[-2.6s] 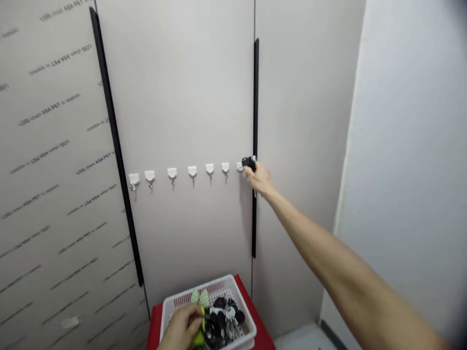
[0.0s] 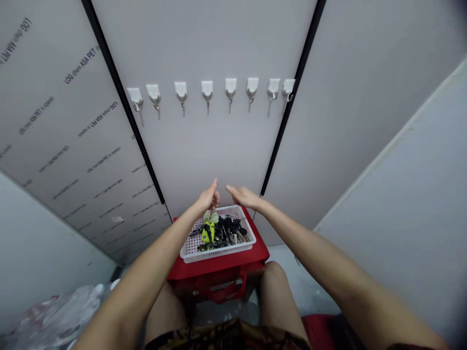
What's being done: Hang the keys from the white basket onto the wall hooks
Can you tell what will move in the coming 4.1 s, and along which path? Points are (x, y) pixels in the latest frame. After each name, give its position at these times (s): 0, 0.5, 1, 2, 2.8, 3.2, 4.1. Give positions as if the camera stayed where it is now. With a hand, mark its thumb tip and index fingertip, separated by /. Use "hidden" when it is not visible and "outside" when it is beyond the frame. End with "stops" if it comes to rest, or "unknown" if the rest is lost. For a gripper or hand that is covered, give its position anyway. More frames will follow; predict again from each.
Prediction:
black keys on long silver clip: hidden (230, 210) (236, 198) (282, 129) (277, 132) stops
bunch of black-headed keys: hidden hidden hidden hidden hidden (224, 223) (272, 111)
left hand: (216, 179)/(218, 201) (226, 209)/(228, 208) (229, 196)/(228, 198) (261, 159)/(261, 154) (218, 224)/(222, 219) (220, 224)/(223, 217) (268, 131)/(269, 113)
right hand: (227, 188)/(237, 203) (233, 202)/(232, 207) (238, 191)/(237, 193) (289, 110)/(286, 114) (229, 219)/(227, 218) (229, 220)/(229, 222) (278, 96)/(274, 100)

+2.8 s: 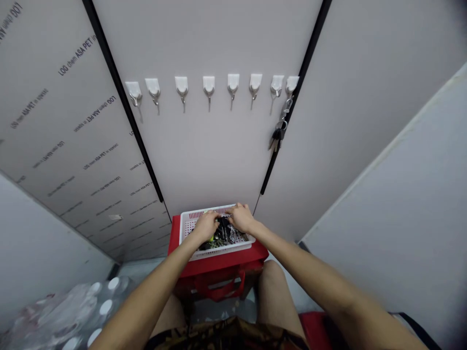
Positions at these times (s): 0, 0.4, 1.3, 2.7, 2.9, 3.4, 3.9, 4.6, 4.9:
bunch of black-headed keys: hidden (223, 222) (272, 111) (269, 118) stops
slim set of black-headed keys: hidden hidden hidden (226, 215) (227, 206) (229, 185) (249, 108) (250, 114) (250, 114)
left hand: (217, 223)/(222, 219) (219, 224)/(222, 216) (270, 129)/(271, 110) (223, 222)/(224, 211) (231, 215)/(230, 200) (232, 188)/(234, 180) (250, 113)/(250, 105) (221, 228)/(225, 220) (223, 238)/(228, 230)
right hand: (228, 218)/(226, 217) (229, 219)/(228, 221) (281, 93)/(277, 97) (232, 212)/(231, 215) (230, 201)/(230, 205) (237, 175)/(236, 178) (260, 91)/(254, 95) (239, 226)/(234, 222) (238, 228)/(235, 229)

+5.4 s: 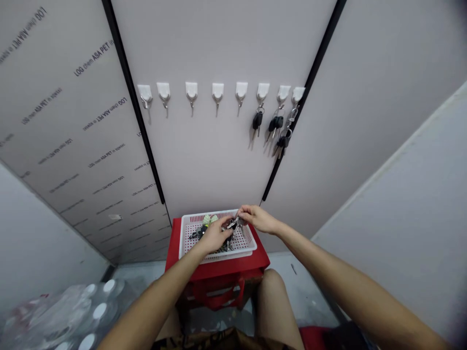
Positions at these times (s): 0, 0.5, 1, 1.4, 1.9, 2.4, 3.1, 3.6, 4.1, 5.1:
mixed keys on silver carabiner: (233, 224) (232, 213) (244, 174) (236, 132) (234, 138) stops
black keys on linked rings: hidden hidden hidden hidden hidden (231, 228) (229, 207) (223, 207) (214, 176) (215, 126)
left hand: (230, 231)/(234, 218) (226, 211)/(229, 212) (238, 166)/(239, 158) (238, 139)/(242, 127) (222, 226)/(228, 221) (219, 234)/(224, 227) (223, 210)/(224, 209) (217, 197)/(218, 194) (203, 161)/(209, 159) (199, 227)/(201, 220)
right hand: (238, 215)/(239, 220) (242, 205)/(243, 208) (246, 160)/(244, 160) (241, 113)/(237, 114) (240, 226)/(234, 224) (237, 223)/(230, 224) (233, 203)/(234, 199) (225, 203)/(225, 205) (215, 161)/(216, 165) (219, 221)/(216, 221)

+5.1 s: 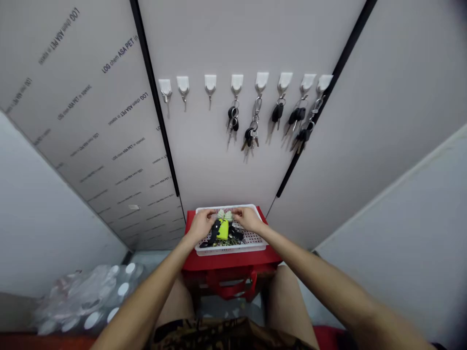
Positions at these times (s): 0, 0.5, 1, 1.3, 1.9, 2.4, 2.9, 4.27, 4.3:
lanyard keychain with neon green tag: (223, 228) (223, 230) (217, 227) (224, 210) (213, 158) (207, 155) (209, 160) stops
ring of brass and silver keys: hidden hidden hidden (220, 240) (220, 240) (220, 240) (224, 234) (182, 129) (182, 126)
left hand: (214, 219)/(216, 213) (207, 219)/(214, 214) (204, 214)/(208, 211) (228, 190)/(230, 180) (221, 128)/(222, 132) (207, 176)/(208, 160) (220, 232)/(224, 228) (180, 110)/(175, 107) (179, 106)/(175, 103)
right hand: (233, 215)/(230, 214) (225, 227)/(219, 218) (216, 229)/(214, 228) (222, 171)/(220, 173) (212, 114)/(212, 116) (223, 168)/(222, 158) (229, 230)/(226, 227) (187, 106)/(185, 110) (186, 102)/(184, 106)

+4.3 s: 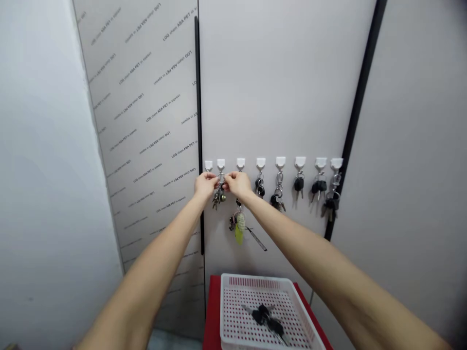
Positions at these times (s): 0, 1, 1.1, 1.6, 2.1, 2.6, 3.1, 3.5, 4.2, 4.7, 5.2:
lanyard keychain with neon green tag: (239, 223) (239, 223) (239, 223) (239, 223) (239, 223) (239, 223) (239, 223) (241, 219) (266, 250) (289, 304) (281, 307)
ring of brass and silver keys: (220, 194) (221, 192) (221, 192) (221, 192) (221, 192) (221, 192) (221, 192) (221, 192) (212, 186) (213, 160) (251, 309)
small bunch of black keys: (267, 320) (259, 312) (256, 309) (211, 209) (202, 179) (208, 185) (208, 185) (210, 185) (216, 173) (208, 145) (249, 288)
left hand: (219, 181)/(217, 179) (255, 322)/(262, 313) (256, 322)/(262, 307) (211, 208)/(210, 203) (203, 181)/(203, 180) (233, 216)/(222, 192) (281, 200)/(258, 165) (222, 192)/(211, 182) (215, 177)/(213, 179) (215, 154)/(213, 156) (250, 300)/(256, 303)
right hand: (225, 178)/(223, 181) (268, 320)/(268, 324) (266, 314)/(263, 319) (215, 202)/(215, 207) (208, 174)/(206, 174) (245, 219)/(248, 194) (279, 197)/(292, 164) (241, 195)/(242, 193) (255, 210)/(260, 217) (272, 280)/(272, 289) (283, 191)/(283, 191)

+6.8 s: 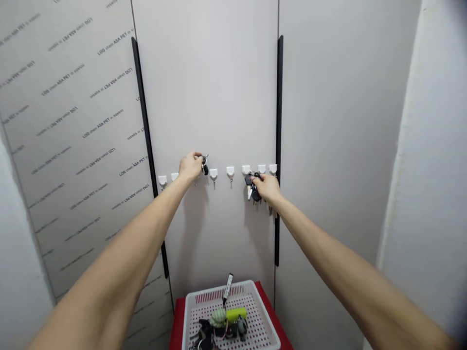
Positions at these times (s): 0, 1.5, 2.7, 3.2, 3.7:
slim set of black-headed keys: hidden (250, 186) (255, 175) (242, 279) hidden
mixed keys on silver carabiner: (253, 189) (263, 187) (268, 189) (231, 259) hidden
black keys on linked rings: (204, 166) (237, 209) (245, 199) (222, 265) hidden
left hand: (201, 160)/(202, 158) (237, 201)/(233, 186) (246, 189)/(249, 175) (224, 254)/(230, 254) (232, 315)/(235, 288)
right hand: (250, 178)/(250, 184) (254, 178)/(253, 178) (257, 182)/(257, 184) (233, 259)/(228, 250) (241, 296)/(239, 291)

